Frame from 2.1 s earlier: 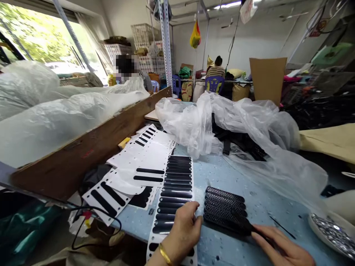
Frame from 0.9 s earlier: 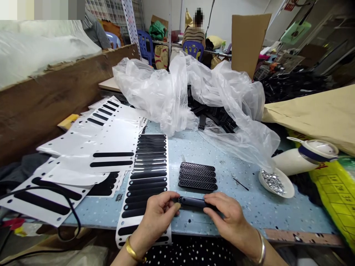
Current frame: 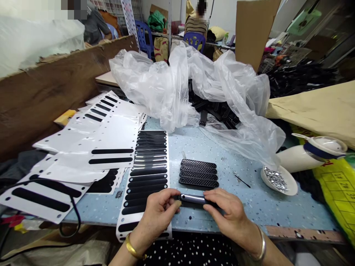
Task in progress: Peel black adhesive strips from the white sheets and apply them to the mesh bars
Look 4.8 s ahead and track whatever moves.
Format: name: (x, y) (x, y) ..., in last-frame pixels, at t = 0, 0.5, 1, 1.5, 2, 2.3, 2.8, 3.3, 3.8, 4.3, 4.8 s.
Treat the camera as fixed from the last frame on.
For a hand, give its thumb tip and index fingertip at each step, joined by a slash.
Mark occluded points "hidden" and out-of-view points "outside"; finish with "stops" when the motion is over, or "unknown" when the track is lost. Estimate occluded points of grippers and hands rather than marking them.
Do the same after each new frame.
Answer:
black adhesive strip: (199, 199) (196, 200) (195, 199) (196, 199) (198, 198) (198, 198) (201, 196) (210, 199) (210, 200) (210, 199) (207, 207)
black mesh bar: (195, 205) (194, 204) (194, 204) (195, 204) (197, 203) (198, 203) (201, 202) (209, 204) (210, 205) (210, 204) (208, 212)
left hand: (180, 201)/(183, 195) (180, 201)/(183, 195) (180, 201)/(183, 195) (183, 195)/(183, 197) (185, 194)/(183, 197) (186, 194)/(184, 197) (184, 196)/(184, 191) (195, 205)/(210, 199) (203, 203)/(214, 202) (204, 202)/(214, 203) (195, 220)/(207, 214)
right hand: (207, 203)/(203, 200) (206, 203)/(201, 201) (206, 202)/(201, 200) (205, 201)/(200, 199) (205, 203)/(202, 197) (206, 204)/(202, 196) (233, 199)/(229, 199) (223, 195)/(217, 200) (219, 198)/(215, 199) (216, 213)/(215, 197) (219, 200)/(213, 201)

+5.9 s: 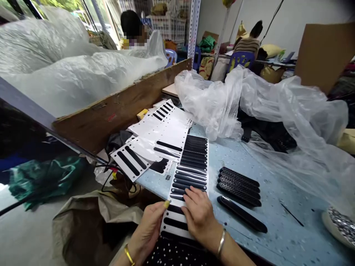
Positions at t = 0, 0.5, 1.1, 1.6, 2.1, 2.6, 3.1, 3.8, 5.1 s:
white sheet of black strips: (189, 185) (187, 192) (189, 192) (198, 178) (210, 168) stops
black adhesive strip: (180, 198) (182, 210) (199, 197) (225, 201) (230, 207) (236, 209) (240, 200) (226, 200) (225, 200)
black mesh bar: (238, 196) (238, 196) (238, 196) (238, 196) (238, 196) (238, 196) (232, 189) (234, 199) (232, 199)
left hand: (170, 204)/(173, 208) (179, 213)/(182, 214) (177, 207)/(180, 208) (209, 200)/(206, 204) (235, 193)/(229, 196) (223, 200)/(228, 197) (224, 183)/(226, 181) (220, 188)/(223, 184) (221, 188)/(224, 184)
right hand: (187, 208)/(181, 200) (183, 214)/(178, 204) (200, 186)/(195, 194) (239, 210)/(231, 204) (270, 221)/(263, 213) (262, 214)/(258, 210) (266, 203)/(262, 200) (254, 201)/(249, 195) (250, 199)/(245, 195)

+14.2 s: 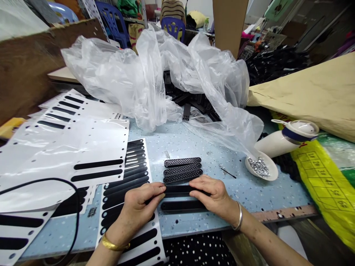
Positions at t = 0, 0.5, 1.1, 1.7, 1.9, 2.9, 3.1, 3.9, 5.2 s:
left hand: (163, 193)/(168, 190) (167, 195)/(165, 186) (157, 197)/(166, 186) (162, 197)/(168, 192) (162, 197)/(168, 191) (161, 197)/(167, 192) (159, 196)/(165, 186) (158, 198)/(166, 190) (152, 206)/(166, 187)

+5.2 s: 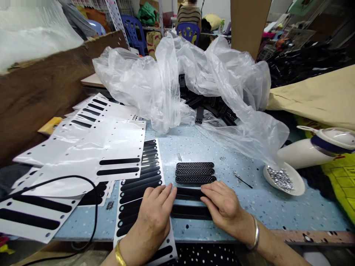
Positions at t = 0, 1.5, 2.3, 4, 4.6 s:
white sheet of black strips: (141, 193) (141, 193) (141, 193) (141, 193) (142, 221)
black adhesive strip: (191, 193) (194, 192) (197, 194) (211, 194) (193, 209)
black mesh bar: (191, 198) (194, 198) (197, 199) (211, 198) (193, 215)
left hand: (164, 206)/(179, 189) (168, 201)/(177, 190) (163, 202)/(178, 191) (201, 196)/(212, 195) outside
right hand: (206, 195)/(198, 193) (206, 197)/(201, 189) (221, 192)/(215, 183) (215, 198)/(209, 192) outside

